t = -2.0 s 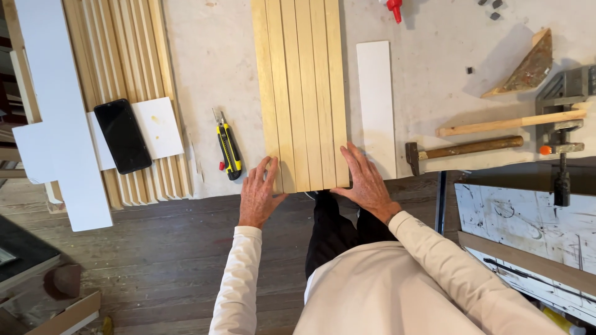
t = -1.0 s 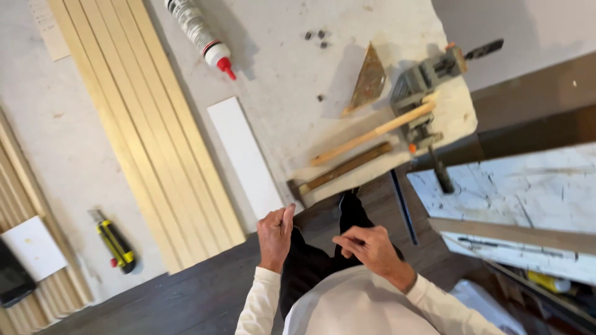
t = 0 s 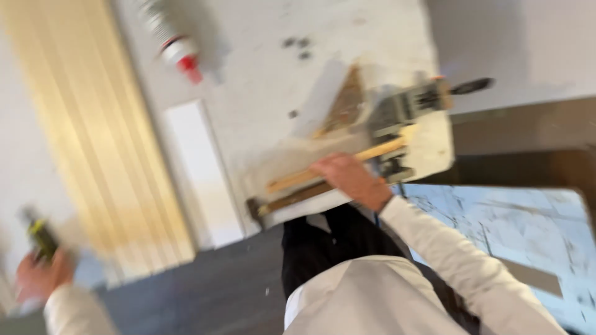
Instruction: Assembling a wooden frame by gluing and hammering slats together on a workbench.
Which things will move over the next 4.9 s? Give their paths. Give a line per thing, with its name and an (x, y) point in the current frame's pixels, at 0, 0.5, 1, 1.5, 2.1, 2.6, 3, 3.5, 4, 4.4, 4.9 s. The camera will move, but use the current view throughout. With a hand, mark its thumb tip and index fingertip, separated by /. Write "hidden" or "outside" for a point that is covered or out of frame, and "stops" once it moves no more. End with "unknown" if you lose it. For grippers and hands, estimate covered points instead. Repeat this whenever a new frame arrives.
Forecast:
yellow and black utility knife: (41, 238) (99, 220) (431, 169) (443, 176) (451, 189) (444, 149) (440, 151) (439, 152) (433, 157) (436, 148) (429, 153)
left hand: (59, 253)/(36, 253) (126, 235)/(127, 217) (427, 191)/(404, 180) (437, 195)/(428, 183) (448, 202)/(440, 189) (383, 162)/(383, 140) stops
right hand: (324, 173)/(311, 165) (316, 181)/(305, 161) (428, 183)/(423, 171) (438, 176)/(429, 175) (428, 188)/(433, 169) (423, 144)/(425, 131) (421, 154)/(418, 135) (420, 153)/(417, 135) (418, 153)/(414, 138) (421, 151)/(417, 135) (412, 151)/(410, 138)

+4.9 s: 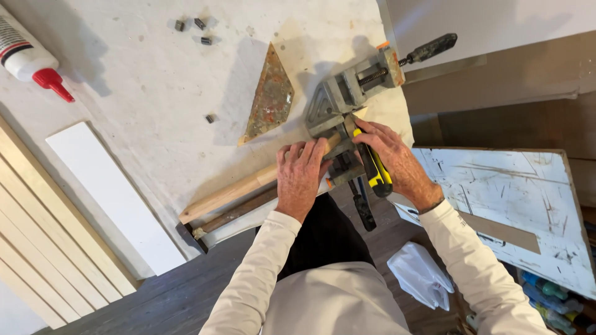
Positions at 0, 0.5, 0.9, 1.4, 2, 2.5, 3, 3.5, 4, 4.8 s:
yellow and black utility knife: (371, 161) (386, 158) (382, 170) (383, 165) (383, 164) (387, 169) (390, 165) (413, 164) (484, 268) outside
left hand: (328, 161)/(323, 141) (328, 160)/(324, 141) (328, 161)/(324, 139) (328, 162)/(324, 140) (328, 162)/(323, 140) (329, 161)/(325, 139) (327, 164)/(324, 139) (329, 162)/(324, 140) (468, 264)/(453, 252) (520, 302)/(508, 307)
right hand: (355, 155)/(350, 140) (368, 155)/(361, 140) (369, 170)/(361, 147) (366, 161)/(357, 143) (363, 159)/(358, 145) (370, 164)/(362, 147) (372, 158)/(367, 141) (389, 169)/(388, 151) (475, 270)/(473, 250) outside

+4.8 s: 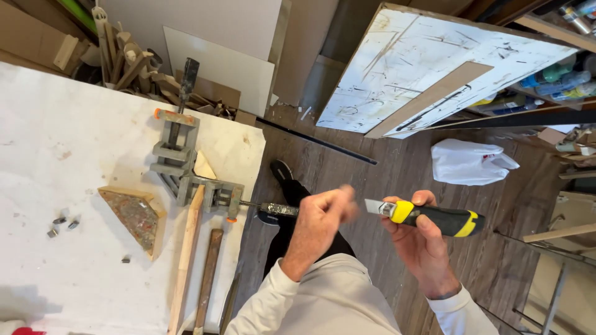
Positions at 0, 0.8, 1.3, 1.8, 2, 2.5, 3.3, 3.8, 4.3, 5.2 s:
yellow and black utility knife: (431, 218) (381, 207) (379, 209) (235, 194) (217, 190) (220, 181) (215, 187) (216, 188) (212, 190) (217, 194)
left hand: (353, 197)/(353, 208) (312, 203)/(303, 186) (223, 174)/(234, 188) (212, 205)/(173, 198) (206, 202)/(181, 195) (202, 201)/(183, 195) (205, 203)/(186, 196) (208, 202)/(189, 194) stops
right hand: (420, 219)/(416, 204) (363, 204)/(364, 187) (365, 209)/(361, 192) (220, 198)/(207, 194) (204, 192)/(196, 193) (210, 182)/(198, 187) (202, 183)/(193, 183) (201, 184)/(192, 184) (198, 186)/(188, 185) (202, 188)/(189, 188)

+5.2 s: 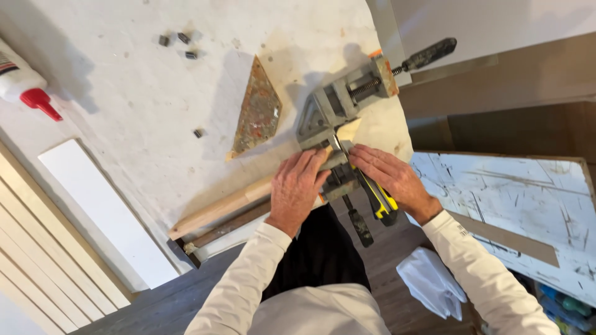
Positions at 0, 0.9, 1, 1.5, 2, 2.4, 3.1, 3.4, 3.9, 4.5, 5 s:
yellow and black utility knife: (373, 191) (370, 178) (374, 190) (374, 190) (374, 191) (372, 183) (381, 189) (373, 179) (372, 174) (372, 188) (371, 184)

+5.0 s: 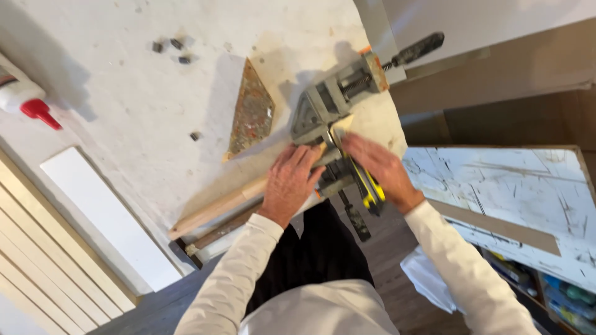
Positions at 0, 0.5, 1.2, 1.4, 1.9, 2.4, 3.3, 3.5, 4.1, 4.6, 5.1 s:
yellow and black utility knife: (364, 181) (366, 181) (365, 174) (368, 173) (391, 198) (405, 223) outside outside outside outside outside
left hand: (326, 168)/(321, 150) (325, 168)/(321, 150) (325, 168)/(320, 151) (325, 168)/(319, 150) (326, 168)/(321, 148) (327, 159)/(319, 143) outside outside outside outside outside
right hand: (357, 164)/(344, 148) (361, 163)/(347, 146) (364, 159)/(350, 144) (363, 154)/(350, 139) (377, 180)/(378, 162) (391, 216)/(399, 194) outside/(364, 298) outside outside outside outside

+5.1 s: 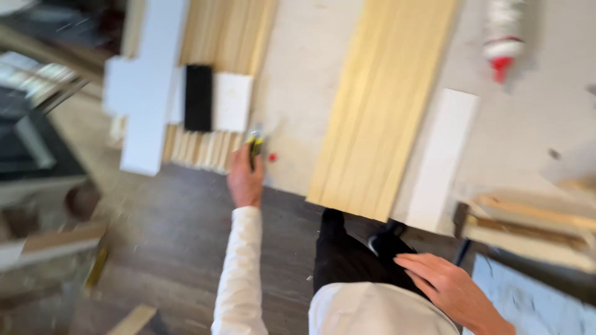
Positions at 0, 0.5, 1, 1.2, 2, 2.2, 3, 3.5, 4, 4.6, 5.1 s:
small metal V-nail: (591, 89) (591, 89) (591, 89) (591, 89) outside (583, 129) (517, 181) (506, 182) stops
small metal V-nail: outside outside outside outside outside outside (547, 168) (547, 173) (517, 186) (530, 193) (530, 193)
small metal V-nail: outside outside outside outside outside outside (550, 172) (550, 177) (520, 189) (537, 194) (537, 194)
left hand: (258, 156)/(251, 142) (291, 164)/(291, 162) (404, 202)/(404, 190) (503, 190)/(510, 169) (587, 107)/(594, 102) (581, 134)/(583, 125) (518, 185)/(519, 178) (507, 188)/(510, 176) (516, 196)/(522, 181) (507, 222)/(514, 201) (456, 209)/(450, 210)
right hand: (411, 275)/(398, 260) (421, 274)/(416, 263) (501, 272)/(501, 258) outside outside outside (542, 171)/(548, 173) (544, 180)/(543, 181) (527, 192)/(519, 190) (578, 201)/(573, 189) (584, 228)/(585, 232)

